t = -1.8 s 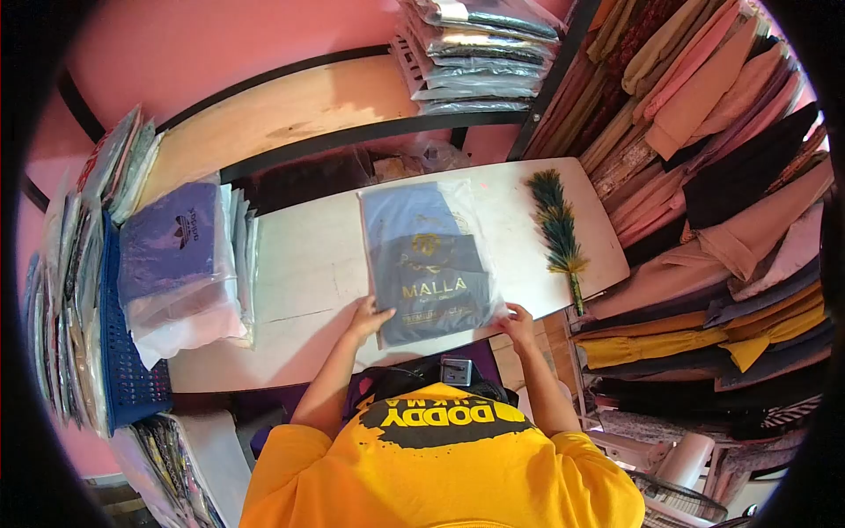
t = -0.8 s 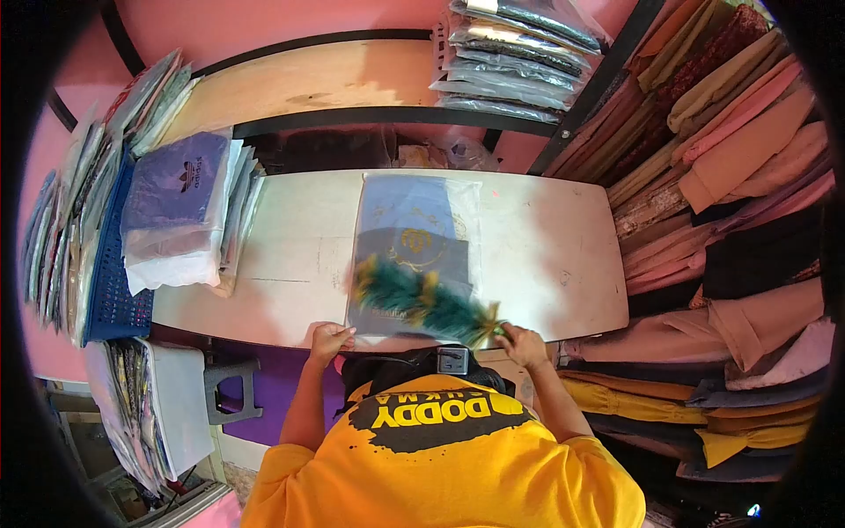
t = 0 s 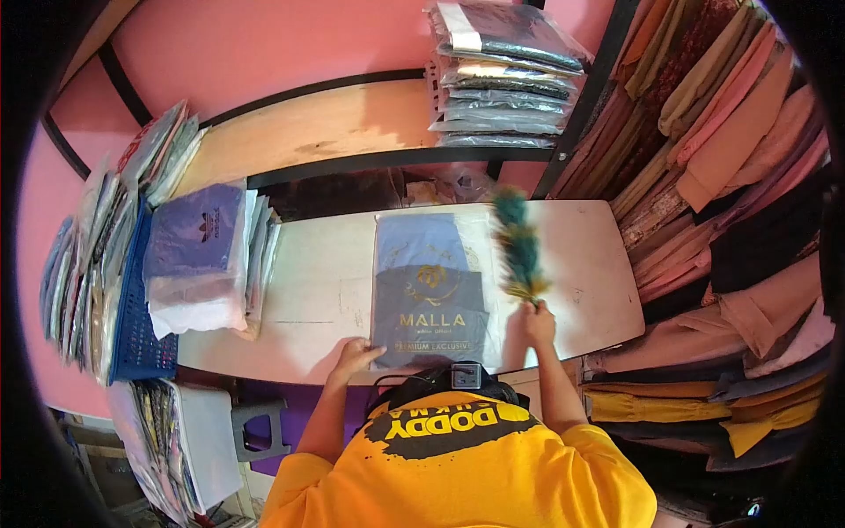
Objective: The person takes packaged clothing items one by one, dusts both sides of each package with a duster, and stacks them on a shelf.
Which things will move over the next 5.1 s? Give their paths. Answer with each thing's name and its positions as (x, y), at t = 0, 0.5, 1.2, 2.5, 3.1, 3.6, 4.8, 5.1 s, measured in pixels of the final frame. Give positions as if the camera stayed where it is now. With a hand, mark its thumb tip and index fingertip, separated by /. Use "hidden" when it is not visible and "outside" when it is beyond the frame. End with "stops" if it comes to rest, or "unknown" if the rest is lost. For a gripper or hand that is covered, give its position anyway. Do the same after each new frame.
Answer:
MALLA bag with blue-gray garment: (428, 285) (388, 265) (421, 295) (426, 293) (427, 263) (458, 282) (450, 276) (458, 288)
green and yellow feather duster: (519, 248) (562, 266) (437, 282) (529, 260) (586, 274) (490, 296) (571, 267) (571, 267)
left hand: (383, 353)/(374, 353) (378, 262)/(378, 222) (369, 353)/(351, 341) (370, 355)/(364, 351) (438, 277)/(439, 236) (406, 340)/(391, 322) (414, 321)/(410, 302) (406, 293)/(408, 271)
right hand: (530, 304)/(536, 307) (560, 320)/(559, 324) (502, 333)/(507, 329) (551, 321)/(558, 320) (582, 333)/(580, 334) (548, 350)/(550, 347) (486, 320)/(495, 315) (518, 303)/(513, 290)

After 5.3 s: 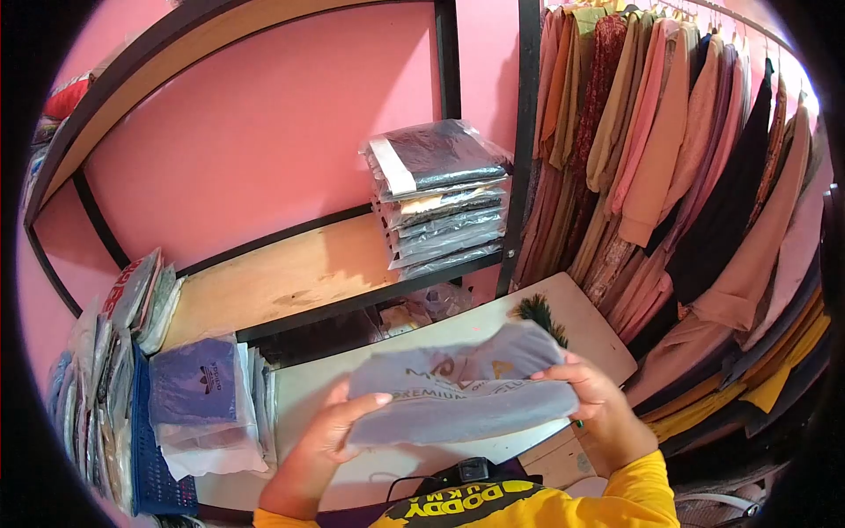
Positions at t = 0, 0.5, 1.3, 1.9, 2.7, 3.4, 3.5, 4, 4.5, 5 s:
MALLA bag with blue-gray garment: (459, 389) (429, 110) (427, 151) (426, 153) (436, 149) stops
Adidas bag with blue garment: (195, 388) (195, 388) (195, 388) (195, 388) (195, 388) (195, 388) (195, 388) (193, 389) (203, 408) (287, 437)
left hand: (389, 402)/(392, 377) (368, 91)/(364, 71) (399, 157)/(369, 150) (393, 161)/(359, 159) (381, 479)/(375, 483) (311, 492)/(307, 485) (298, 493)/(295, 487) (234, 451)/(239, 453) (235, 439)/(226, 434) (274, 452)/(260, 431)
right hand: (538, 378)/(521, 347) (529, 98)/(513, 62) (489, 138)/(490, 125) (490, 146)/(490, 123) (513, 411)/(507, 399) (302, 425)/(293, 413) (266, 423)/(262, 408) (241, 397)/(249, 399) (262, 452)/(268, 455) (357, 402)/(338, 419)

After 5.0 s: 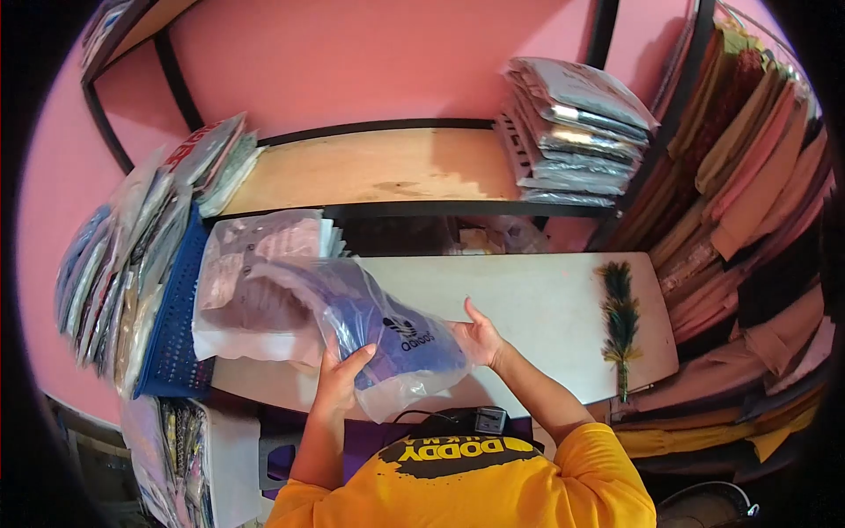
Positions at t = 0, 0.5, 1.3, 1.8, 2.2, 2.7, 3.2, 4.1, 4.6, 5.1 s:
green and yellow feather duster: (619, 322) (619, 322) (619, 322) (619, 322) (619, 322) (619, 322) (618, 321) (560, 288) (552, 278) (615, 310)
Adidas bag with blue garment: (376, 330) (492, 337) (526, 307) (559, 282) (531, 316) (519, 321) (518, 325) (515, 329) (514, 329) (520, 326)
left hand: (369, 345)/(355, 317) (452, 387)/(456, 371) (469, 274)/(473, 272) (497, 254)/(496, 249) (485, 245)/(484, 246) (497, 304)/(478, 279) (472, 347)/(462, 335) (462, 380)/(454, 392) (462, 393)/(453, 400) (500, 332)/(492, 330)
right hand: (463, 307)/(431, 322) (544, 386)/(540, 360) (579, 282)/(575, 271) (639, 252)/(628, 259) (594, 246)/(587, 257) (551, 303)/(569, 282) (623, 371)/(641, 362) (598, 349)/(602, 356) (587, 331)/(594, 337) (622, 365)/(621, 373)

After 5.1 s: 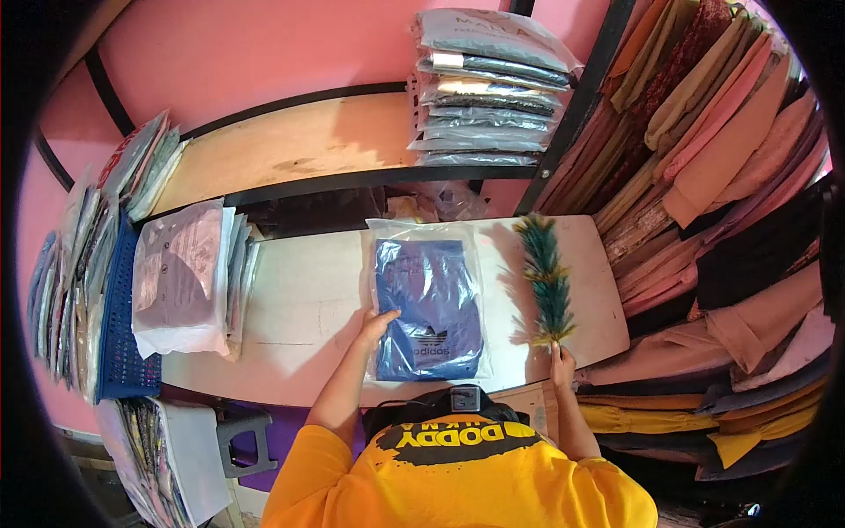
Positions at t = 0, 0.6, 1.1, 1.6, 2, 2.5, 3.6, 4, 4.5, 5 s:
green and yellow feather duster: (545, 282) (566, 291) (425, 281) (442, 328) (532, 294) (533, 275) (554, 291) stops
Adidas bag with blue garment: (426, 304) (441, 304) (434, 309) (433, 307) (434, 311) (435, 306) (441, 294) (503, 94) outside (492, 31)
left hand: (400, 312)/(395, 309) (486, 311)/(473, 290) (400, 363)/(390, 358) (400, 381)/(392, 373) (400, 397)/(397, 397) (398, 395)/(396, 399) (420, 324)/(400, 302) (448, 167)/(408, 117) outside (449, 10)/(440, 15)
right hand: (553, 346)/(555, 353) (570, 344)/(562, 360) (484, 323)/(496, 322) (507, 372)/(514, 367) (544, 359)/(546, 360) (542, 328)/(548, 334) (481, 312)/(486, 302) (567, 171)/(585, 152) outside (540, 25)/(564, 17)

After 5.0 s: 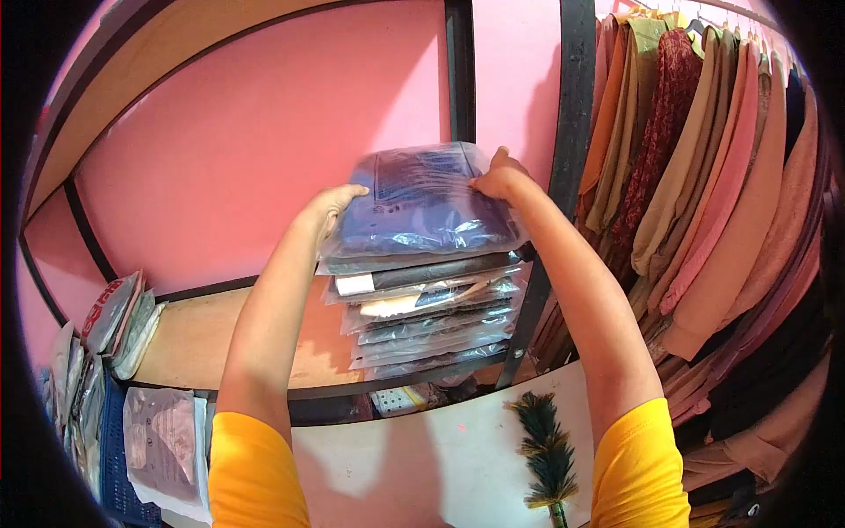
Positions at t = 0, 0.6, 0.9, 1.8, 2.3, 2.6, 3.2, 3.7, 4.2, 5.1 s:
bag with pink and gray garment: (161, 446) (161, 446) (161, 446) (161, 446) (161, 446) (161, 446) (161, 446) (180, 473) (220, 499) (402, 486)
left hand: (364, 189)/(359, 194) (366, 188)/(354, 195) (362, 186)/(346, 193) outside/(298, 521) outside outside outside (169, 515)/(175, 508) outside/(179, 515) outside/(341, 524)
right hand: (477, 180)/(506, 154) (479, 181)/(493, 157) (476, 169)/(492, 147) (521, 515)/(519, 505) (480, 525)/(484, 504) (474, 521)/(483, 502) (209, 509)/(190, 495) outside (260, 515)/(274, 512) outside

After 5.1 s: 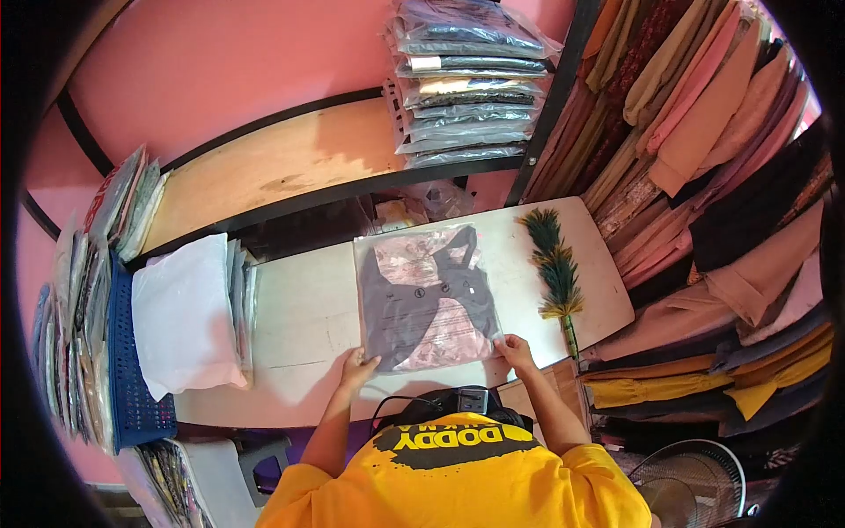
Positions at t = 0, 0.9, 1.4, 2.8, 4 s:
green and yellow feather duster: (554, 272) (526, 256) (517, 268) (552, 267) (548, 248)
bag with pink and gray garment: (426, 298) (430, 306) (430, 304) (392, 278) (464, 296)
left hand: (380, 360)/(369, 350) (379, 386)/(379, 388) (380, 388)/(380, 389) (423, 292)/(405, 253) (425, 371)/(416, 380)
right hand: (494, 339)/(496, 339) (551, 326)/(557, 319) (538, 327)/(546, 329) (567, 316)/(557, 329) (568, 309)/(572, 315)

